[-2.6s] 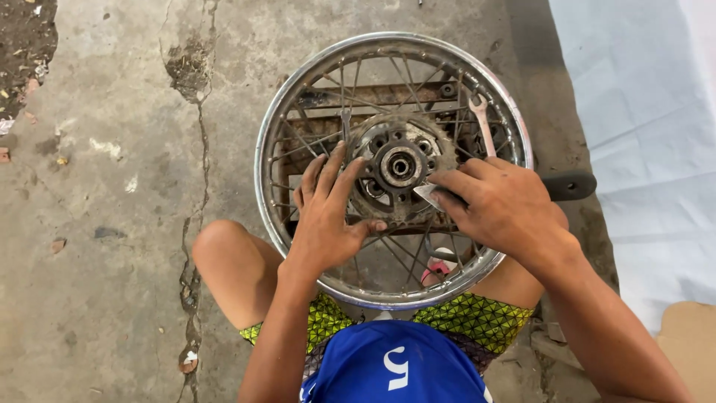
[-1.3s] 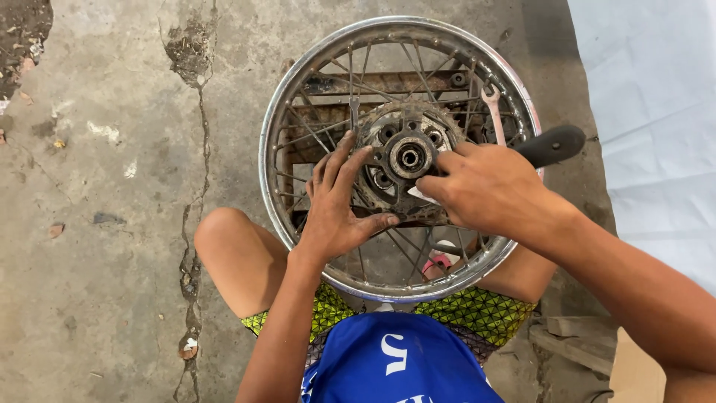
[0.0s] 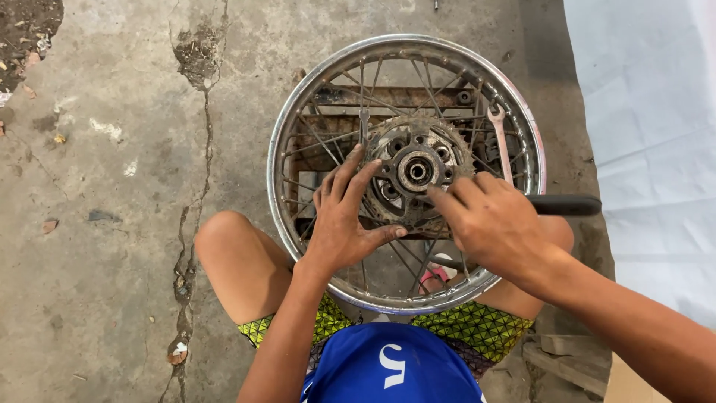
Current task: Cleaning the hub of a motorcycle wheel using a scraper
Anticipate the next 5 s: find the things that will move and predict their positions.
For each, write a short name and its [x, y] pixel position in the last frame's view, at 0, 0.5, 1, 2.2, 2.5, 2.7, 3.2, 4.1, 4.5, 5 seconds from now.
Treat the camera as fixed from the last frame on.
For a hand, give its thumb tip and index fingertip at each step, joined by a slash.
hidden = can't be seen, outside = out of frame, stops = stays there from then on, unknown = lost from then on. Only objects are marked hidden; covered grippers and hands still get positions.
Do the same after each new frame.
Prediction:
black-handled metal scraper: [492, 204] [464, 220] [461, 223] [447, 232] [444, 240] [439, 241] [440, 244] [446, 246] [445, 241] [455, 239]
left hand: [413, 228]/[380, 158] [416, 223]/[388, 160] [419, 215]/[389, 162] [407, 211]/[385, 162] [397, 214]/[387, 167] [396, 209]/[386, 166] [397, 210]/[385, 165] [401, 210]/[383, 165] [401, 206]/[384, 165] [407, 204]/[385, 161]
right hand: [453, 209]/[437, 192] [448, 224]/[422, 208] [448, 228]/[428, 220] [452, 259]/[451, 205] [447, 267]/[437, 224] [433, 265]/[434, 223] [437, 271]/[434, 228] [449, 268]/[440, 227] [451, 262]/[439, 219] [460, 261]/[445, 223]

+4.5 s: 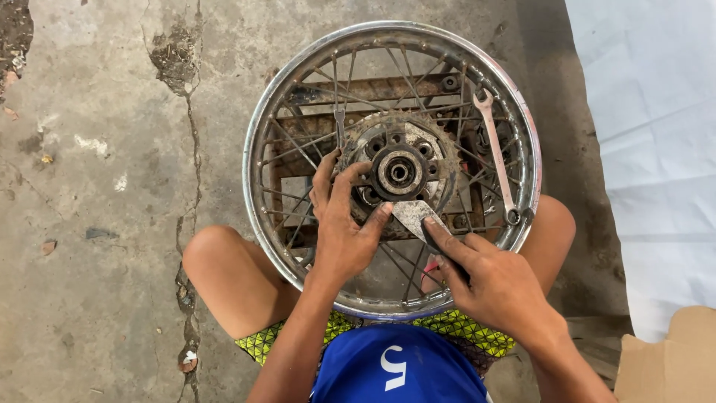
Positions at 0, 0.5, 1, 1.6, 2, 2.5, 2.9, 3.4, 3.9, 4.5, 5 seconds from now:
black-handled metal scraper: [439, 244] [450, 240] [453, 227] [469, 232] [470, 213] [438, 202] [438, 210] [462, 239] [464, 248] [473, 213] [472, 210]
left hand: [391, 209]/[369, 168] [396, 207]/[369, 164] [398, 197]/[368, 159] [410, 222]/[372, 165] [409, 238]/[374, 168] [415, 240]/[377, 169] [413, 238]/[377, 170] [416, 248]/[379, 170] stops
right hand: [447, 266]/[431, 221] [457, 263]/[439, 223] [461, 248]/[436, 213] [485, 265]/[456, 218] [491, 236]/[458, 196] [451, 214]/[411, 187] [451, 217]/[412, 193] [469, 257]/[427, 234] [461, 276]/[446, 234] [492, 246]/[452, 206] [496, 222]/[447, 197]

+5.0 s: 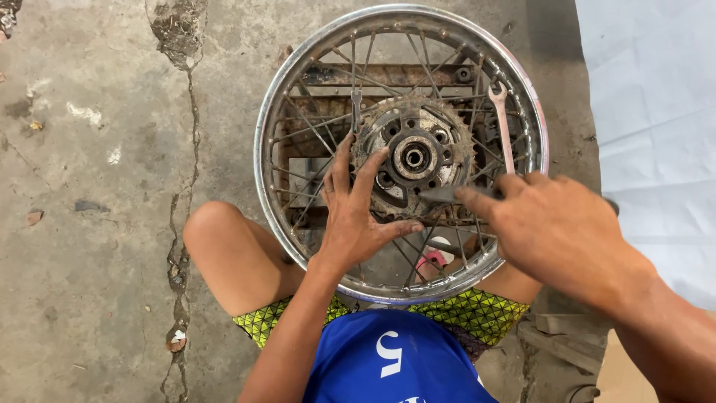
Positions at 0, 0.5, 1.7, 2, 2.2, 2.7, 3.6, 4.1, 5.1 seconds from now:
black-handled metal scraper: [483, 197] [487, 186] [486, 161] [482, 168] [475, 184] [471, 149] [488, 155] [479, 162] [465, 251]
right hand: [507, 210]/[458, 183] [480, 230]/[467, 167] [485, 199]/[458, 159] [480, 188]/[452, 152] [441, 194]/[455, 182] [435, 170]/[464, 153] [450, 179]/[474, 163] [442, 191]/[461, 169] [467, 273]/[453, 223]

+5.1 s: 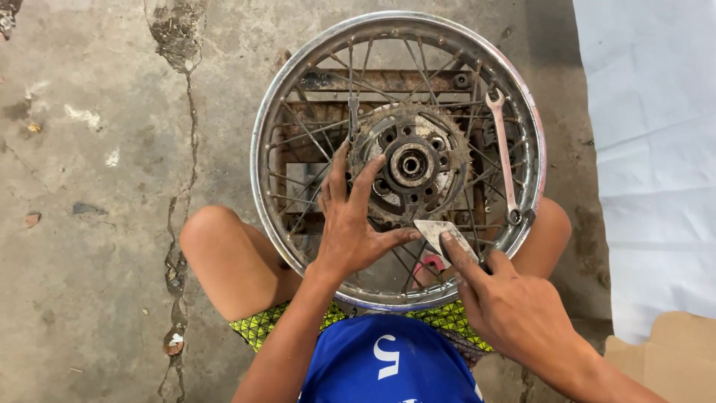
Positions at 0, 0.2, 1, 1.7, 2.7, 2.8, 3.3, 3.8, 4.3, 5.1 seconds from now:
black-handled metal scraper: [461, 259] [459, 241] [459, 261] [450, 255] [462, 256] [446, 265] [453, 256] [444, 263] [453, 252] [478, 244]
left hand: [425, 238]/[383, 161] [424, 234]/[381, 160] [423, 239]/[382, 161] [420, 242]/[381, 160] [416, 233]/[370, 161] [418, 233]/[369, 161] [408, 230]/[371, 161] [407, 230]/[364, 159] [406, 233]/[365, 161] [417, 227]/[366, 180]
right hand: [463, 280]/[449, 230] [456, 263]/[452, 214] [462, 283]/[450, 242] [456, 273]/[444, 236] [458, 269]/[459, 229] [447, 283]/[444, 237] [454, 274]/[453, 232] [436, 278]/[435, 239] [463, 274]/[447, 233] [477, 261]/[478, 223]

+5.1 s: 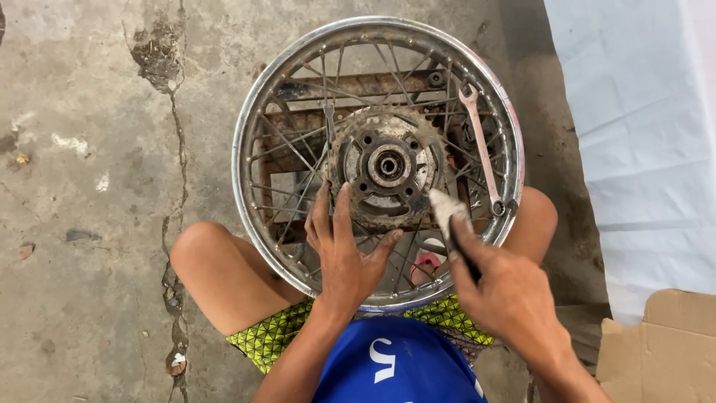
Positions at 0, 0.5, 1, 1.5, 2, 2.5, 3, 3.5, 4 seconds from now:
black-handled metal scraper: [462, 243] [466, 247] [459, 258] [462, 251] [446, 232] [447, 240] [461, 236] [479, 227] [474, 220]
left hand: [402, 231]/[348, 189] [405, 234]/[350, 186] [409, 234]/[366, 193] [406, 230]/[372, 178] [400, 225]/[370, 181] [398, 225]/[370, 180] [396, 228]/[368, 181] [400, 229]/[354, 166] [400, 233]/[359, 173]
right hand: [461, 260]/[462, 222] [457, 272]/[470, 216] [457, 274]/[462, 248] [465, 259]/[478, 214] [452, 252]/[456, 207] [449, 253]/[440, 198] [466, 259]/[461, 215] [480, 245]/[468, 210] [475, 229]/[468, 199]

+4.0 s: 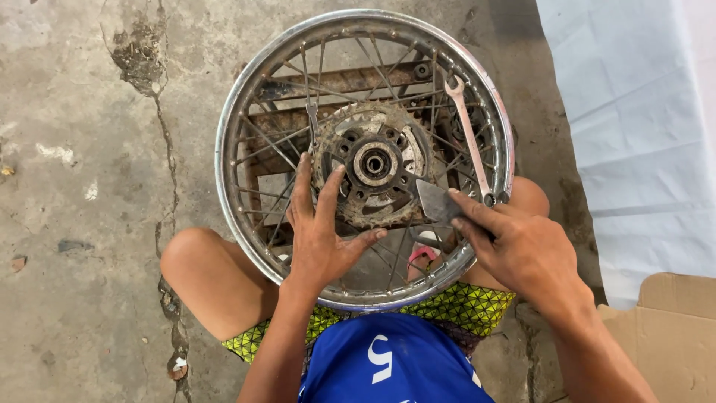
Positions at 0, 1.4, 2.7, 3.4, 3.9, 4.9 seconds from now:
black-handled metal scraper: [463, 216] [467, 192] [463, 218] [463, 231] stops
right hand: [465, 225]/[457, 194] [434, 193]/[460, 194] [421, 204]/[447, 220] [421, 216]/[446, 232] [418, 218]/[444, 229] [414, 216]/[442, 229]

